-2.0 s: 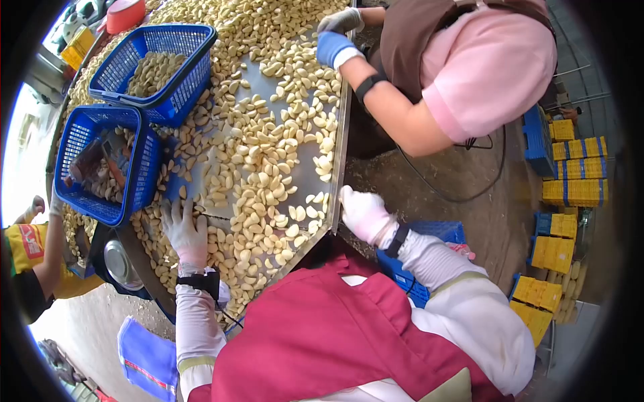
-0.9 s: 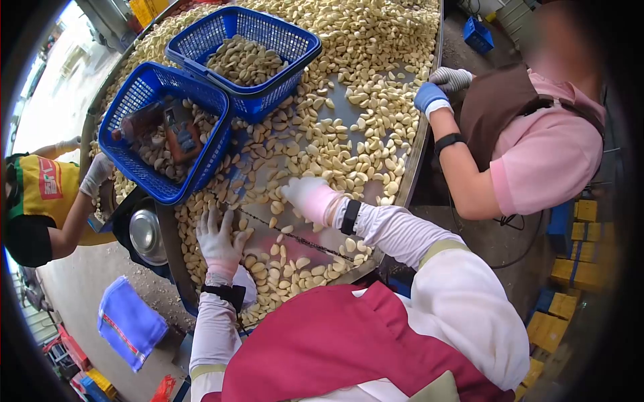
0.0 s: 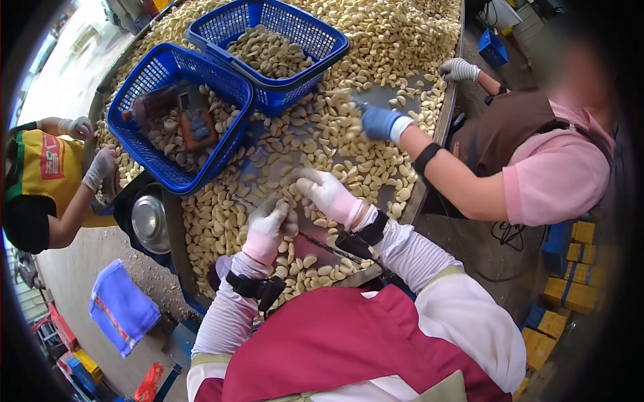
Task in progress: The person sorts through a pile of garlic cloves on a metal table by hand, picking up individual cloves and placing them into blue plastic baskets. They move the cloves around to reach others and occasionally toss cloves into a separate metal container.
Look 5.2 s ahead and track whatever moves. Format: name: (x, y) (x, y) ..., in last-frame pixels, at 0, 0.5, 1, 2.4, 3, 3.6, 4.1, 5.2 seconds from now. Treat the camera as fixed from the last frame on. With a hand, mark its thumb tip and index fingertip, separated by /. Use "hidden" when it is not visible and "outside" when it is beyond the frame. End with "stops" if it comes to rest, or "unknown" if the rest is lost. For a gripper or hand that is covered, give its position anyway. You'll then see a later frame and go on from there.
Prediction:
pile of garlic cloves: (297, 196) (285, 192) (281, 191) (292, 198) (302, 197) (295, 184) (294, 195) (295, 190)
left hand: (287, 204)/(293, 203) (248, 204)/(261, 231) (251, 231)/(240, 211) (277, 221)/(277, 209) (291, 202)/(290, 198) (316, 198)/(305, 175) (249, 202)/(248, 185) (248, 200)/(248, 183)
right hand: (296, 188)/(288, 188) (257, 210)/(256, 218) (296, 172)/(296, 161) (305, 200)/(301, 194) (327, 181)/(321, 176) (314, 185)/(310, 190) (317, 181)/(312, 176) (333, 182)/(324, 177)

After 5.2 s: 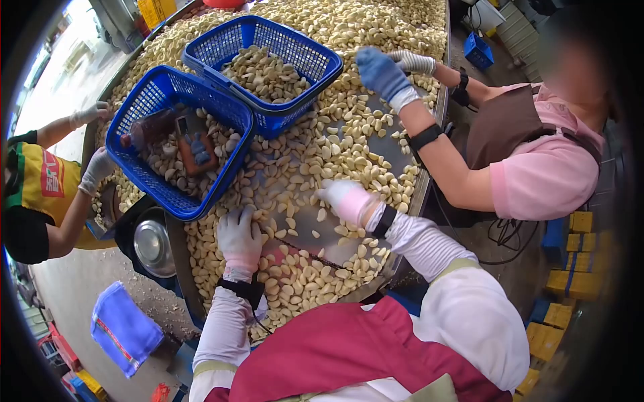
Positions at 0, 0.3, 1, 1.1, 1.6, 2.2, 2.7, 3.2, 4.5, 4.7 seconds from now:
pile of garlic cloves: (297, 211) (291, 216) (284, 219) (284, 217) (289, 212) (286, 215) (285, 216) (286, 214) (287, 223) (287, 223)
left hand: (251, 222)/(250, 206) (250, 225)/(250, 209) (272, 227)/(274, 217) (298, 241)/(298, 237) (297, 242)/(293, 235) (253, 230)/(252, 213) stops
right hand: (333, 201)/(324, 196) (321, 217)/(315, 211) (306, 222)/(304, 213) (307, 223)/(305, 214) (322, 225)/(317, 218) (304, 217)/(303, 212) (308, 205)/(302, 194) (304, 210)/(309, 207) (261, 157)/(263, 153) (278, 96)/(283, 83)

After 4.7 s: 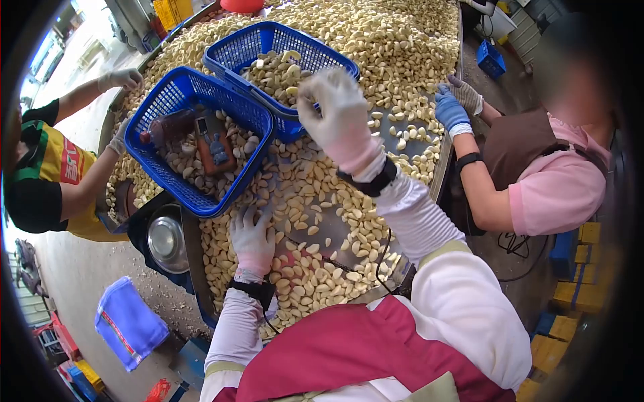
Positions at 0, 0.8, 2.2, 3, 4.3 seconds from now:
pile of garlic cloves: (302, 226) (300, 246) (290, 253) (289, 276) (282, 240)
left hand: (268, 230)/(267, 214) (295, 277)/(288, 251) (268, 272)/(265, 264) (260, 289)/(265, 292) (231, 249)/(227, 235)
right hand: (299, 101)/(304, 89) (336, 286)/(313, 269) (323, 247)/(309, 245) (343, 293)/(306, 283) (287, 264)/(279, 247)

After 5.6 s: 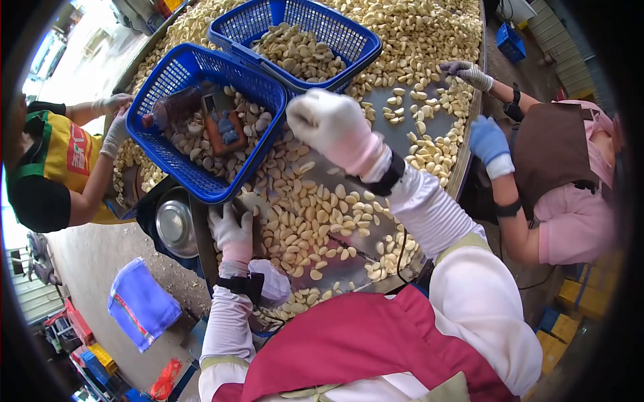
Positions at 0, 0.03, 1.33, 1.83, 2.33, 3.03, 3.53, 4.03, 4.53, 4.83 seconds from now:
pile of garlic cloves: (307, 216) (307, 216) (328, 205) (310, 208) (275, 252) (309, 231) (322, 212) (325, 194) stops
left hand: (250, 215)/(231, 200) (250, 213)/(232, 198) (311, 177)/(300, 156) (277, 232)/(266, 199) (271, 290)/(266, 274) (255, 237)/(252, 232) (308, 224)/(302, 211) (317, 218)/(303, 194) (323, 221)/(318, 212) (319, 221)/(315, 212)
right hand: (293, 120)/(296, 110) (288, 100)/(291, 89) (362, 75)/(373, 65) (359, 210)/(329, 161) (294, 267)/(260, 260) (342, 178)/(335, 174) (321, 216)/(317, 223) (342, 199)/(339, 195) (340, 203)/(339, 199) (333, 202)/(332, 201)

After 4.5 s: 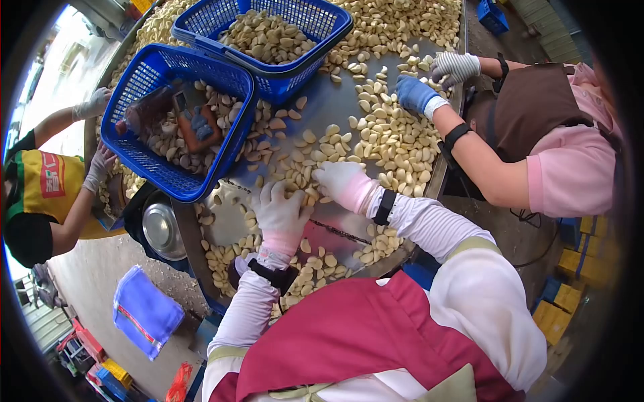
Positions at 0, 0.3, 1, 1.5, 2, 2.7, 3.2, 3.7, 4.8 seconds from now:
pile of garlic cloves: (305, 181) (307, 179) (286, 187) (288, 184) (326, 177) (299, 209) (299, 209) (312, 184) (300, 193)
left hand: (307, 208)/(300, 199) (302, 208)/(298, 199) (259, 204)/(240, 189) (256, 206)/(239, 189) (257, 205)/(241, 189) (253, 205)/(240, 190) (252, 205)/(240, 190) (306, 202)/(300, 198) (342, 231)/(347, 224)
right hand: (323, 187)/(322, 183) (315, 187)/(315, 185) (307, 173)/(308, 168) (305, 166)/(310, 157) (382, 129)/(400, 96) (294, 144)/(289, 134) (281, 142)/(276, 130) (330, 202)/(326, 196) (336, 193)/(330, 187)

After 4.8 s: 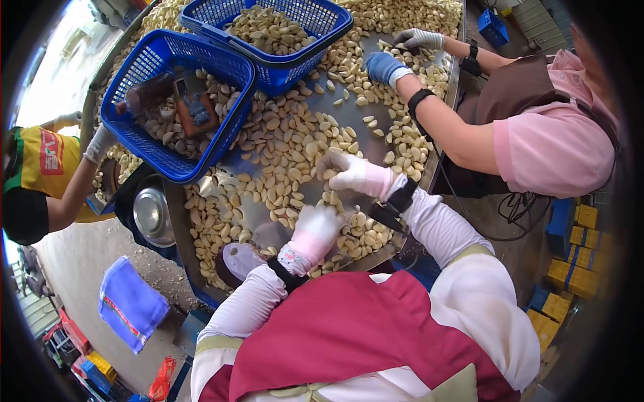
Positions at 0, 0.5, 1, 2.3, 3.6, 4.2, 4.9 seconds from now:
pile of garlic cloves: (292, 181) (290, 180) (290, 171) (338, 191) (292, 186) stops
garlic clove with skin: hidden hidden hidden hidden (387, 214) (318, 219) (170, 209)
left hand: (332, 224)/(337, 217) (270, 210)/(265, 181) (251, 201)/(238, 175) (245, 202)/(233, 177) (270, 206)/(265, 180) (312, 223)/(312, 219) (170, 209)/(170, 205)
right hand: (327, 183)/(321, 178) (318, 184)/(310, 174) (292, 110)/(290, 88) (399, 197)/(397, 182) (387, 218)/(389, 208) (313, 232)/(317, 222) (178, 213)/(179, 208)

